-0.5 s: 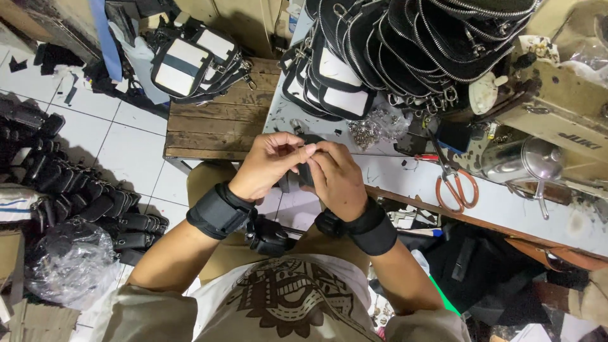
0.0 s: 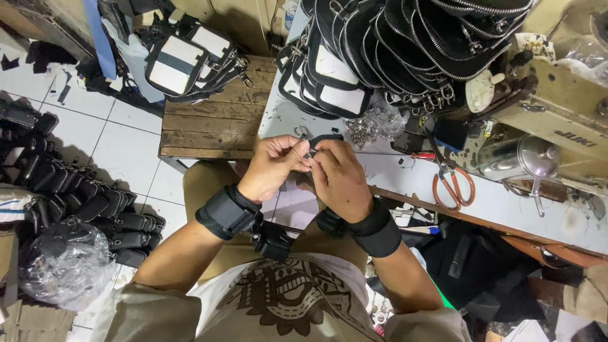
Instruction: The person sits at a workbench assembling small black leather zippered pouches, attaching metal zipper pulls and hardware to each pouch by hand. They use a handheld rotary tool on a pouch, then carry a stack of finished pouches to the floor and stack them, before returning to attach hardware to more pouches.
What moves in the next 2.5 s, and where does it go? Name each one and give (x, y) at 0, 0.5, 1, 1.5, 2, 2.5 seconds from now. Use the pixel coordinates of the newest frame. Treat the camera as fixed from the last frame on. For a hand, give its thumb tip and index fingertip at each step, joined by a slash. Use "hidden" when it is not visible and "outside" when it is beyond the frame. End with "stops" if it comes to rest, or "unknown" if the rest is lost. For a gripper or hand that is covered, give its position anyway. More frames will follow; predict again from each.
small metal zipper pull: (310, 154) (309, 154) (308, 153) (309, 154) (306, 152) (298, 145)
left hand: (307, 142)/(308, 152) (307, 141)/(308, 150) (306, 147)/(308, 155) (307, 149)/(308, 155) (302, 145)/(303, 154) (295, 139)/(299, 147)
right hand: (311, 157)/(316, 162) (309, 161)/(316, 161) (310, 160)/(314, 163) (308, 161)/(311, 162) (312, 155)/(313, 149) (319, 151)/(319, 148)

